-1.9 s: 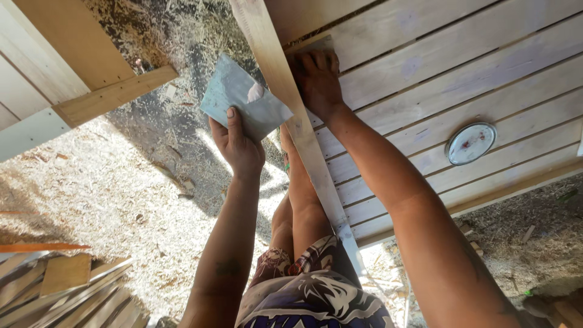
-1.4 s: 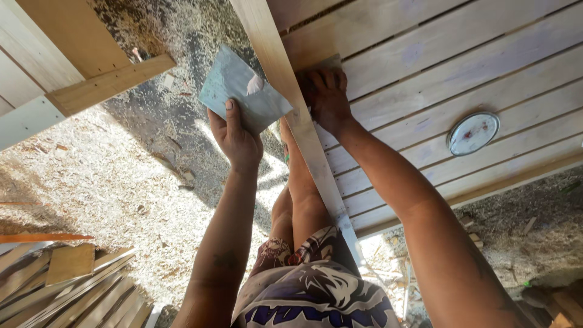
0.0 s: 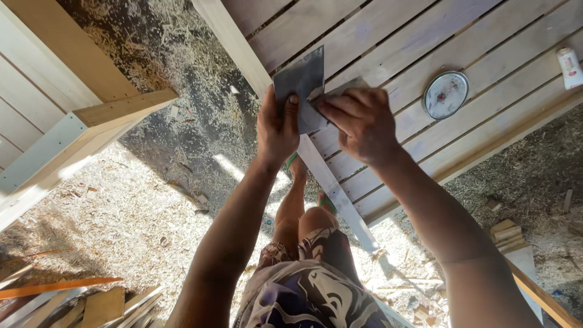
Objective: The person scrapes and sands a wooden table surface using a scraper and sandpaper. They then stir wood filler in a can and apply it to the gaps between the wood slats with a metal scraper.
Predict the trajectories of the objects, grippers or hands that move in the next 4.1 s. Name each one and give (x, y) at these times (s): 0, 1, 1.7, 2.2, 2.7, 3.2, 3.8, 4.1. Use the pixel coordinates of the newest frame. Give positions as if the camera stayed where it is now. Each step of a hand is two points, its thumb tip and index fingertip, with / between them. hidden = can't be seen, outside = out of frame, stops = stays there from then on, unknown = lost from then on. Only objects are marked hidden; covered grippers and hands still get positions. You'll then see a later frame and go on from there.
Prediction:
large metal scraper plate with filler: (300, 89) (277, 66) (277, 65) (274, 71) (328, 145) (343, 174) (266, 170) (271, 171)
small metal scraper blade: (341, 93) (292, 76) (309, 71) (322, 91) (363, 155) (380, 171) (312, 104) (313, 107)
left hand: (293, 96)/(291, 87) (246, 57)/(249, 60) (250, 54)/(253, 62) (259, 72)/(258, 67) (316, 157)/(311, 142) (334, 187)/(331, 175) (259, 182)/(247, 172) (264, 184)/(254, 172)
right hand: (343, 114)/(323, 104) (294, 105)/(285, 97) (307, 93)/(293, 83) (326, 107)/(309, 104) (376, 168)/(363, 156) (381, 184)/(369, 184) (302, 130)/(297, 118) (314, 133)/(303, 125)

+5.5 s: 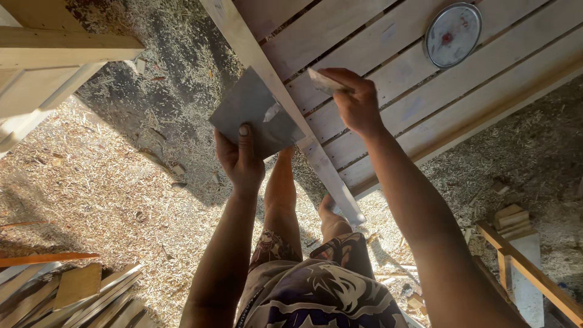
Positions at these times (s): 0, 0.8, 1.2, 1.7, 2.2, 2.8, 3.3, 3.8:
large metal scraper plate with filler: (256, 115) (334, 95) (254, 39) (256, 68) (286, 79) (421, 240) (427, 263) (406, 255)
small metal scraper blade: (328, 82) (385, 103) (388, 4) (364, 15) (362, 65) (496, 223) (477, 252) (467, 238)
left hand: (243, 129)/(237, 114) (325, 106)/(323, 99) (243, 56)/(235, 42) (244, 78)/(244, 69) (273, 88)/(268, 74) (408, 240)/(405, 213) (418, 262)/(414, 238) (394, 259)/(384, 233)
right hand: (338, 96)/(326, 75) (384, 122)/(364, 118) (401, 13)/outside (373, 25)/(366, 5) (379, 77)/(372, 52) (520, 209)/(489, 168) (509, 233)/(453, 193) (464, 233)/(460, 215)

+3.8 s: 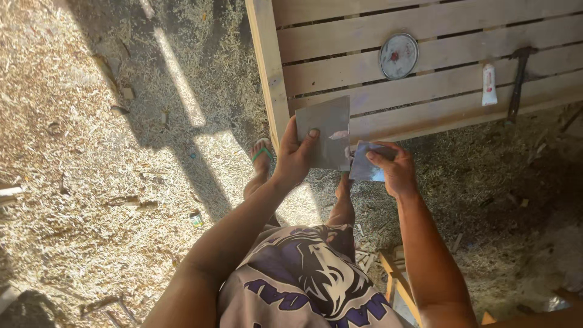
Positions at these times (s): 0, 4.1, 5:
large metal scraper plate with filler: (324, 133) (290, 132) (270, 135)
small metal scraper blade: (371, 161) hidden (321, 111)
left hand: (314, 130)/(313, 113) (281, 138)/(279, 132) (270, 151)/(261, 144)

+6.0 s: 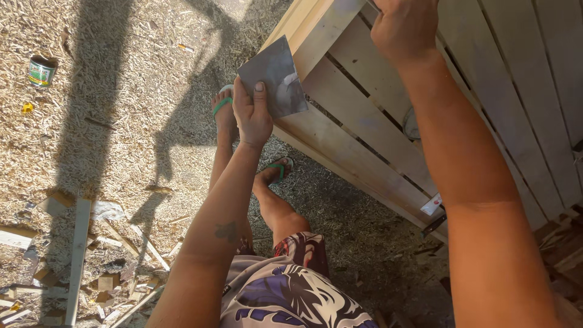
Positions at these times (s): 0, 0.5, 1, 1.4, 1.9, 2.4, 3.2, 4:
large metal scraper plate with filler: (273, 79) (252, 100) (244, 111) (279, 144) (366, 248) (367, 240) (323, 174) (302, 150)
small metal scraper blade: (373, 5) (317, 57) (319, 114) (326, 178) (419, 223) (411, 223) (359, 185) (328, 166)
left hand: (259, 83)/(258, 74) (234, 108)/(232, 90) (227, 121)/(215, 99) (263, 157)/(255, 136) (358, 238)/(359, 218) (356, 231)/(358, 215) (312, 169)/(317, 157) (294, 154)/(296, 141)
right hand: (387, 7)/(373, 3) (323, 72)/(316, 44) (323, 131)/(318, 104) (330, 185)/(321, 169) (467, 207)/(422, 159) (450, 207)/(405, 183) (373, 179)/(355, 166) (325, 172)/(324, 165)

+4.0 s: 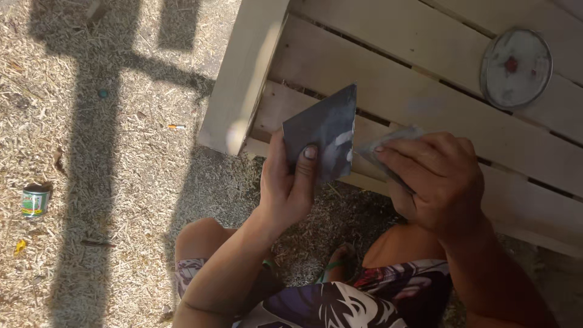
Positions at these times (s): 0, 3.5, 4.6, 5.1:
large metal scraper plate with filler: (322, 135) (167, 106) hidden hidden
small metal scraper blade: (390, 153) (341, 8) (386, 101) (369, 47)
left hand: (309, 148)/(303, 123) (178, 165)/(138, 123) unknown
right hand: (389, 171)/(380, 154) (382, 14)/(356, 9) (404, 107)/(378, 103) unknown

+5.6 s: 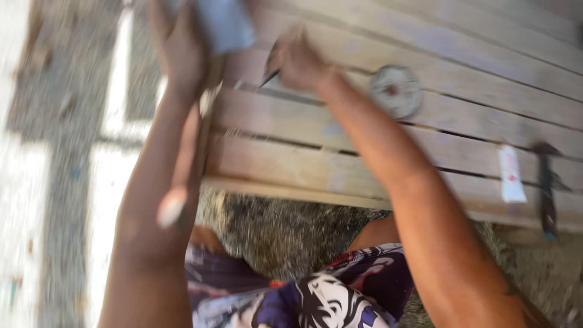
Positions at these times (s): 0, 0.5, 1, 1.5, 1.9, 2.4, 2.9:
large metal scraper plate with filler: (217, 18) (219, 8) (222, 9) (219, 14) (219, 13) (239, 13) (326, 125)
small metal scraper blade: (271, 73) (361, 148) (363, 144) (364, 142) (364, 144) (362, 141) (355, 150)
left hand: (187, 3)/outside (199, 8)/outside (203, 8)/outside (200, 15)/outside (199, 16)/outside (227, 23)/outside (312, 133)/(311, 120)
right hand: (290, 73)/(270, 75) (368, 160)/(376, 144) (372, 155)/(383, 138) (371, 154)/(382, 136) (371, 154)/(381, 136) (369, 151)/(380, 134) (350, 166)/(359, 142)

